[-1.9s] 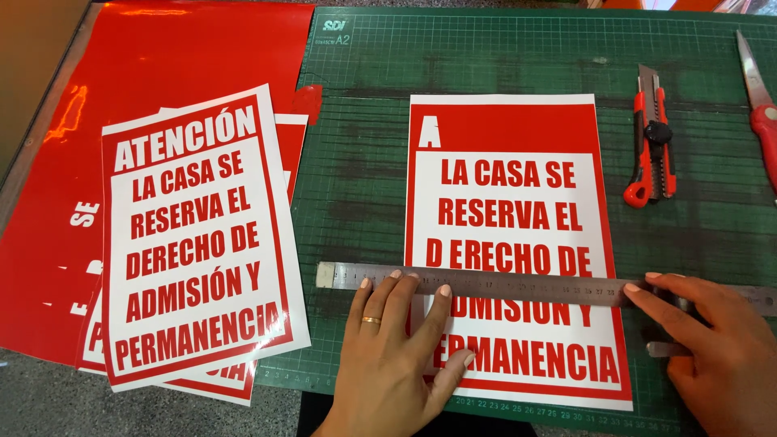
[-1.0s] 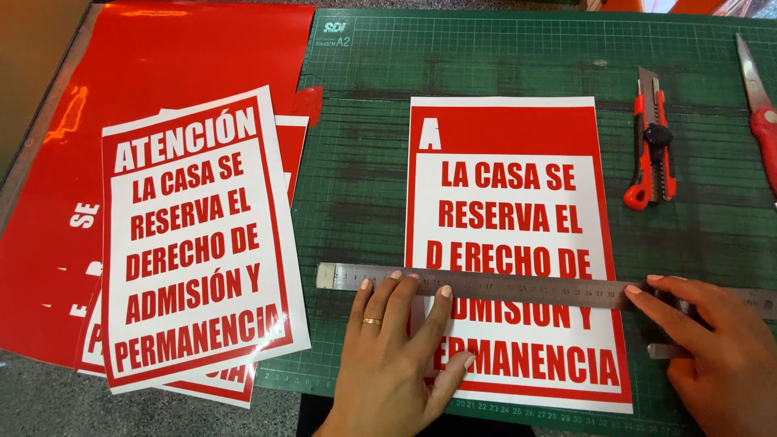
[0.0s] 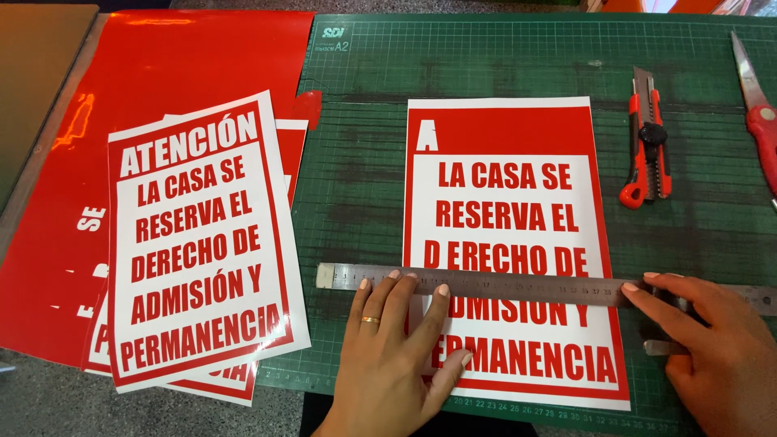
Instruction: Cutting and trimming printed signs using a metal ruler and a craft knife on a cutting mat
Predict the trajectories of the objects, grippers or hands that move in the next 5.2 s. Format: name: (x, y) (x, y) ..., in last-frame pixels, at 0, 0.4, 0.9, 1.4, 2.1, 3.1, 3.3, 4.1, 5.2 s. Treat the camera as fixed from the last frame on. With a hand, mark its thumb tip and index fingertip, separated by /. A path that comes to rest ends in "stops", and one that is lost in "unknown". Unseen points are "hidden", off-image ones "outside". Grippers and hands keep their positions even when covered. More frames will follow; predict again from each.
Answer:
metal tweezers: (686, 347) (684, 347) (684, 348) (683, 348) (684, 351) (683, 346) (695, 353) outside (597, 201)
right hand: (694, 343)/(635, 283) (691, 341)/(634, 283) (695, 345)/(633, 286) (692, 346)/(631, 287) (692, 344)/(633, 288) (696, 344)/(632, 284) (698, 333)/(660, 278) outside/(772, 306) (570, 219)/(580, 195)

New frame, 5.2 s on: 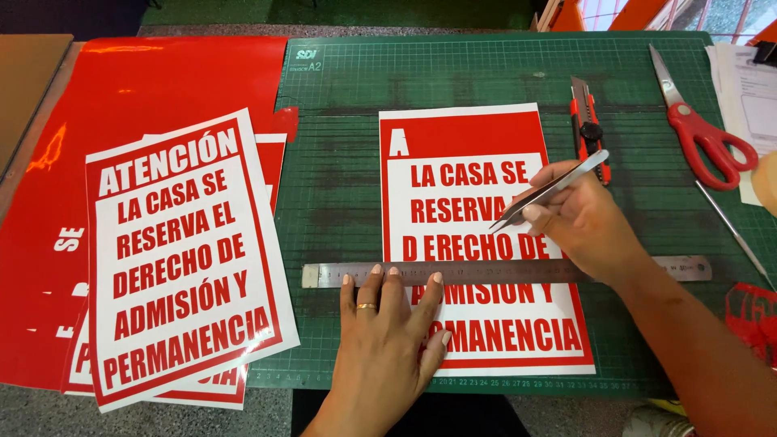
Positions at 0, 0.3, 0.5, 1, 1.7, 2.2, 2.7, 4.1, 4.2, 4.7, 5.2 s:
metal tweezers: (550, 191) (534, 191) (529, 190) (480, 189) (647, 112) (623, 120) (607, 127) (495, 182) (495, 182) (489, 184) (485, 187)
right hand: (529, 208)/(536, 187) (515, 210)/(523, 191) (513, 210)/(521, 183) (473, 203)/(470, 188) (645, 101)/(658, 103) unknown

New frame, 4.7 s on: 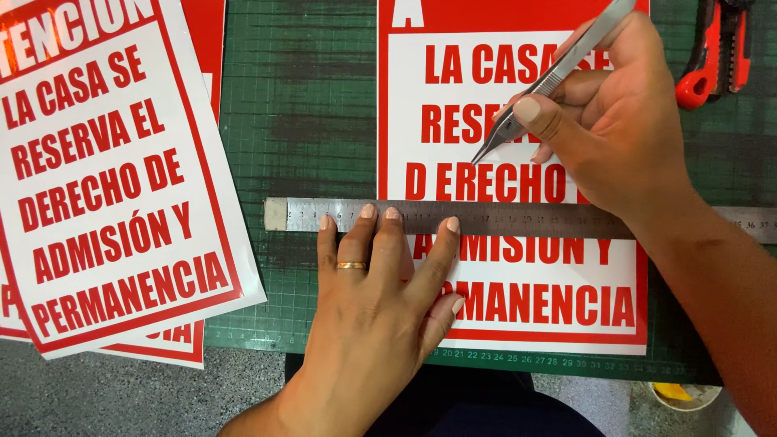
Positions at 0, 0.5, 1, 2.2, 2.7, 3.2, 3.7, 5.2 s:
metal tweezers: (554, 78) (544, 84) (540, 90) (538, 91) (538, 91) (537, 91) (539, 93) (549, 93)
right hand: (522, 101)/(571, 55) (517, 109)/(551, 61) (510, 112)/(543, 67) (506, 112)/(544, 67) (508, 109)/(542, 69) (508, 112)/(536, 72) (510, 114)/(544, 80) (519, 106)/(560, 84)

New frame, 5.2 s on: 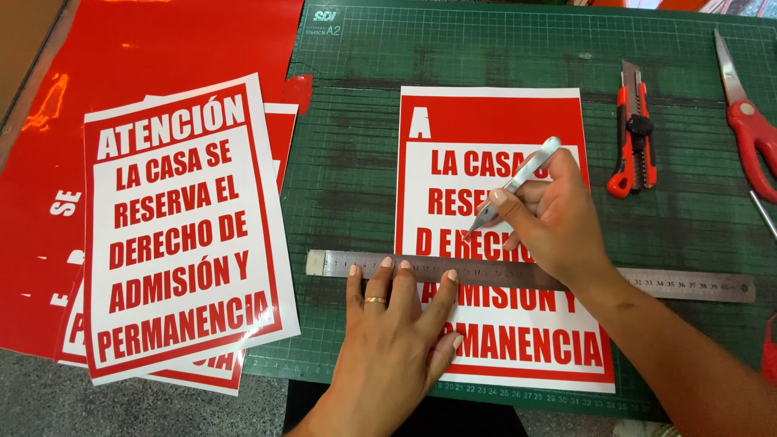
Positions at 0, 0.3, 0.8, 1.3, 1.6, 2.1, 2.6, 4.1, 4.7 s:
metal tweezers: (515, 185) (511, 192) (515, 193) (523, 202) (522, 203) (522, 203) (521, 201) (522, 200) (515, 188)
right hand: (495, 192)/(522, 179) (494, 198)/(519, 182) (500, 197)/(524, 182) (505, 206)/(533, 190) (504, 206)/(535, 193) (503, 207)/(533, 192) (504, 207)/(533, 190) (503, 207)/(535, 188) (498, 195)/(530, 181)

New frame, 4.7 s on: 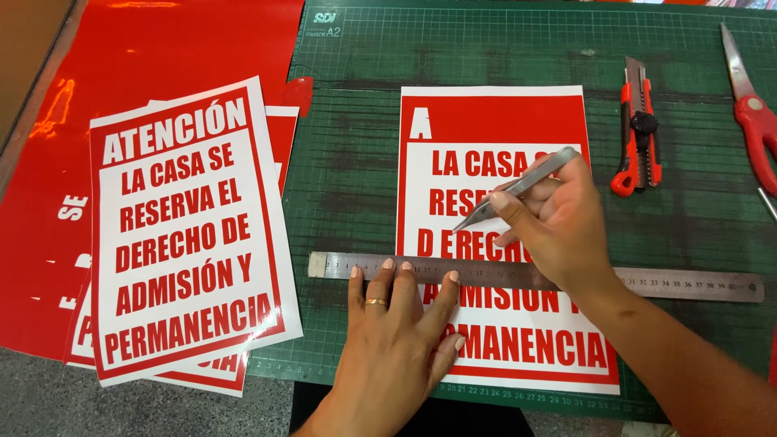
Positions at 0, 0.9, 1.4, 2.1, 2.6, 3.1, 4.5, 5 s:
metal tweezers: (516, 188) (534, 205) (509, 186) (504, 190) stops
right hand: (499, 196)/(532, 181) (519, 185)/(526, 191) (493, 188)/(516, 177) (490, 187)/(512, 181) (489, 197)/(521, 193) (494, 192)/(518, 187) stops

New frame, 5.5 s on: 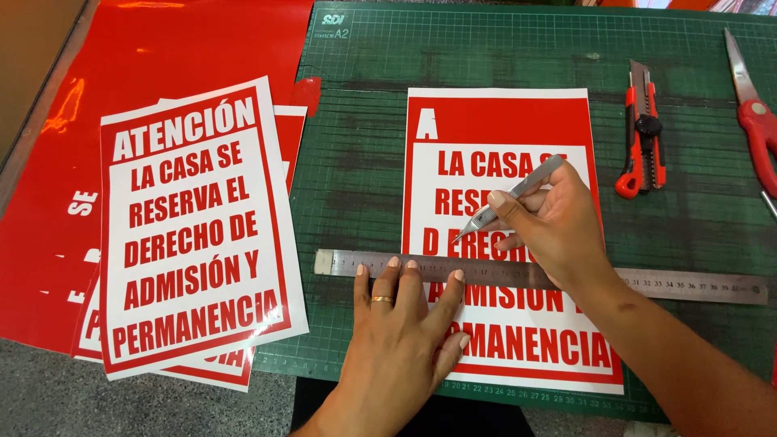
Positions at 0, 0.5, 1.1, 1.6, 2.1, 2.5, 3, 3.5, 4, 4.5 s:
metal tweezers: (511, 197) (531, 186) (493, 198) (495, 194) (492, 199) (494, 200) stops
right hand: (494, 197)/(522, 188) (515, 180)/(544, 174) (477, 198)/(515, 174) (477, 195)/(516, 183) (476, 196)/(511, 188) (481, 195)/(511, 190) (486, 197)/(517, 192) stops

